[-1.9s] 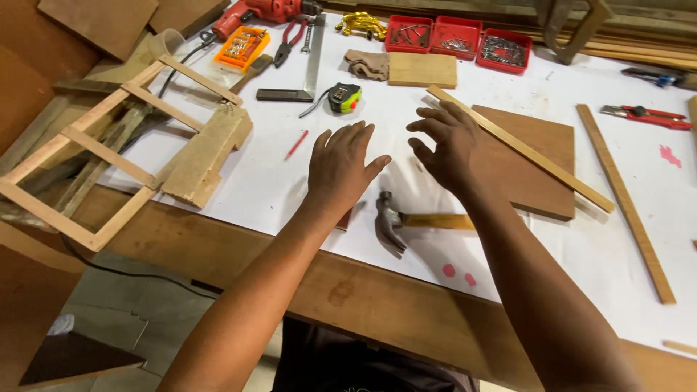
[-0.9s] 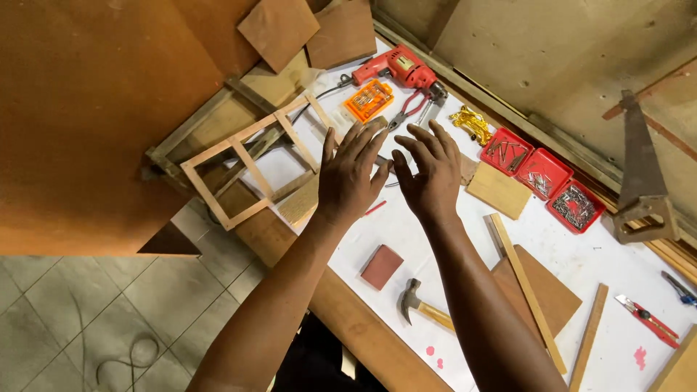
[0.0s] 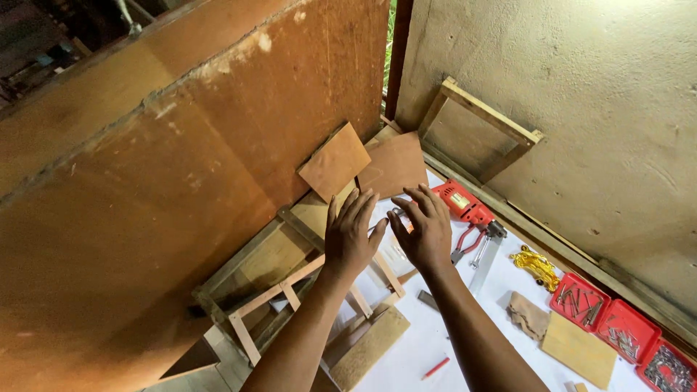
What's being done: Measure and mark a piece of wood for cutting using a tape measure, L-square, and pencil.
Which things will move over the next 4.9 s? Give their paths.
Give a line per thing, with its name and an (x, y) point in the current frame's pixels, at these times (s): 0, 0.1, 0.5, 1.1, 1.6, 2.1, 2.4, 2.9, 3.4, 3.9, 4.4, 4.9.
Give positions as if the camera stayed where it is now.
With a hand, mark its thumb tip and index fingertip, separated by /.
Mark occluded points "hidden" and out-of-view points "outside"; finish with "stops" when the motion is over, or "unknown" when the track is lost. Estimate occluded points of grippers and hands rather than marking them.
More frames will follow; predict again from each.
brown wooden board with a curved scratch mark: (394, 166) (394, 166) (394, 166) (400, 158) (415, 161) (413, 167) (409, 187) (458, 277) (491, 365) (502, 389) (521, 391) (524, 384)
left hand: (383, 220)/(374, 193) (387, 207)/(378, 181) (395, 178)/(386, 156) (387, 185)/(369, 170) (394, 180)/(381, 169) (380, 189)/(371, 172) (369, 194)/(368, 183) (405, 252)/(403, 244) (459, 335)/(450, 319) (467, 361)/(463, 331) (489, 367)/(497, 337) (491, 334)/(509, 313)
right hand: (391, 216)/(396, 200) (396, 204)/(401, 188) (408, 176)/(415, 162) (408, 181)/(423, 161) (449, 163)/(449, 155) (445, 181)/(465, 167) (445, 204)/(452, 185) (532, 279)/(530, 267) (561, 375)/(558, 361) outside/(574, 377) outside outside

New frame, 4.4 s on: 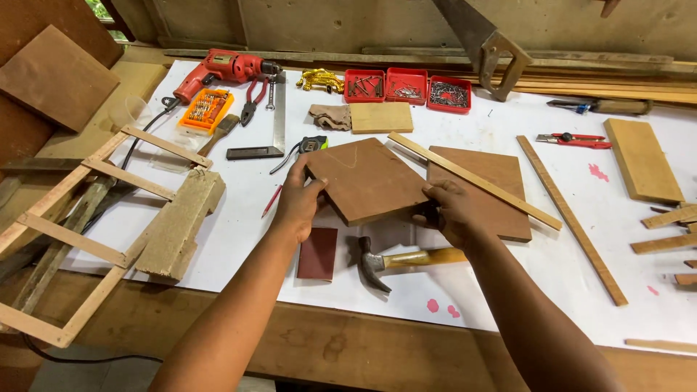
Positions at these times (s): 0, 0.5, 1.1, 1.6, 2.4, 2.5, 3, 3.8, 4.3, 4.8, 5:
brown wooden board with a curved scratch mark: (367, 181) (374, 181) (373, 176) (365, 154) (369, 179) (365, 183) (371, 190) (370, 186) (383, 187) (386, 185) (390, 185)
left hand: (326, 179)/(320, 154) (332, 169)/(336, 143) (328, 181)/(304, 147) (334, 156)/(317, 138) (349, 164)/(333, 136) (347, 167)/(332, 139) (370, 229)/(353, 168) (366, 231)/(355, 166) (379, 231)/(367, 166) (383, 229)/(370, 166) (385, 231)/(372, 166)
right hand: (428, 185)/(426, 188) (406, 232)/(426, 210) (430, 202)/(430, 178) (403, 189)/(395, 184) (405, 196)/(410, 176) (400, 202)/(408, 189) (393, 240)/(403, 192) (409, 236)/(414, 192) (415, 233)/(442, 186) stops

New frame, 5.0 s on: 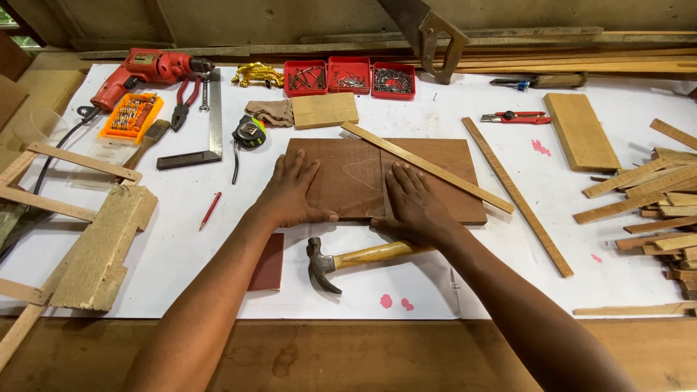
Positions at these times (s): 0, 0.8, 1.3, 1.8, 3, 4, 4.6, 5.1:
thin pale wooden strip: (428, 167) (397, 182) (380, 207) stops
left hand: (336, 226)/(317, 161) (374, 180)/(376, 175) (358, 210)/(356, 203) (388, 233)/(377, 184) (391, 223)/(379, 179) (387, 211)/(381, 200) (382, 210)/(376, 197) (282, 201)/(271, 185)
right hand: (371, 222)/(391, 172) (414, 193)/(410, 181) (396, 216)/(394, 202) (400, 227)/(399, 193) (400, 223)/(399, 190) (403, 211)/(400, 198) (397, 207)/(397, 193) (300, 200)/(291, 180)

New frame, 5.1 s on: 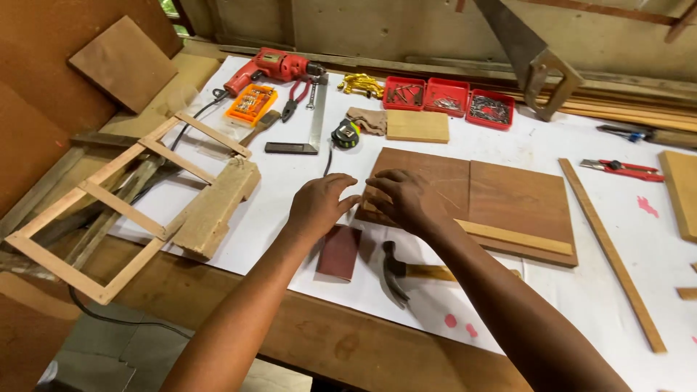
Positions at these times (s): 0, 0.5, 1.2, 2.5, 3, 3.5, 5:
thin pale wooden strip: (463, 226) (463, 226) (459, 205) (458, 198) stops
black and neon green tape measure: (346, 134) (346, 134) (346, 134) (334, 130) (406, 153) (512, 170) (467, 183)
left hand: (360, 198)/(353, 182) (389, 211)/(384, 196) (428, 203)/(425, 195) (338, 147)/(330, 127) (403, 159)/(412, 144) (540, 180)/(517, 174) (488, 195)/(465, 179)
right hand: (373, 201)/(369, 181) (406, 204)/(402, 194) (478, 214)/(478, 208) (341, 141)/(337, 125) (424, 151)/(416, 143) (558, 185)/(552, 184) (482, 225)/(491, 204)

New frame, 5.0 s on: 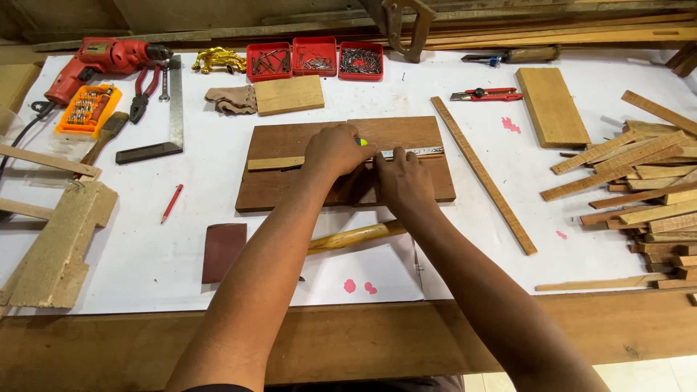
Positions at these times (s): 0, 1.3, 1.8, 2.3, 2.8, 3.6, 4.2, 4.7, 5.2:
black and neon green tape measure: (355, 144) (198, 175) (195, 170) (214, 170) (205, 174) (190, 180) (190, 180) (178, 180) (169, 181)
red pencil: (171, 204) (171, 204) (171, 204) hidden hidden (159, 204) (278, 142) (444, 132) (440, 144)
left hand: (375, 151)/(354, 140) (208, 167)/(206, 179) (211, 172)/(213, 167) (249, 179)/(240, 152) (248, 178)/(244, 150) (171, 218)/(151, 207) (283, 165)/(267, 158) (394, 149)/(395, 143) (388, 161)/(385, 152)
right hand: (378, 182)/(382, 160) (385, 173)/(385, 159) (383, 172)/(384, 159) (387, 173)/(389, 162) (316, 176)/(312, 162) (181, 217)/(175, 217) (280, 152)/(284, 129) (437, 141)/(439, 144) (429, 153)/(435, 152)

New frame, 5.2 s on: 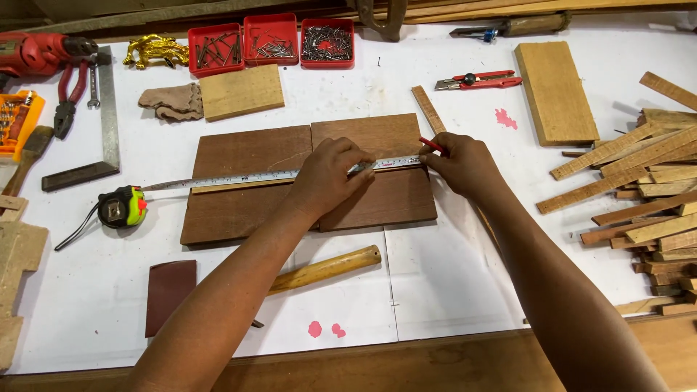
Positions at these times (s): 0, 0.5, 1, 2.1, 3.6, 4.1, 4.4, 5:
black and neon green tape measure: (122, 207) (122, 208) (128, 208) (124, 209) (126, 208) (128, 208) (135, 206) (140, 213)
red pencil: (433, 146) (435, 148) (439, 145) (385, 144) (394, 149) (399, 144) (387, 158) (397, 157)
left hand: (372, 173)/(368, 161) (368, 174)/(361, 163) (366, 178)/(358, 174) (359, 180)/(356, 178) (360, 180)/(357, 177) (359, 179)/(358, 176) (349, 180)/(353, 176) (299, 190)/(302, 183)
right hand: (421, 158)/(428, 154) (419, 161)/(430, 159) (422, 161)/(433, 158) (371, 150)/(377, 158) (376, 156)/(381, 156) (380, 148)/(383, 145) (371, 157)/(374, 154) (380, 159)/(378, 157)

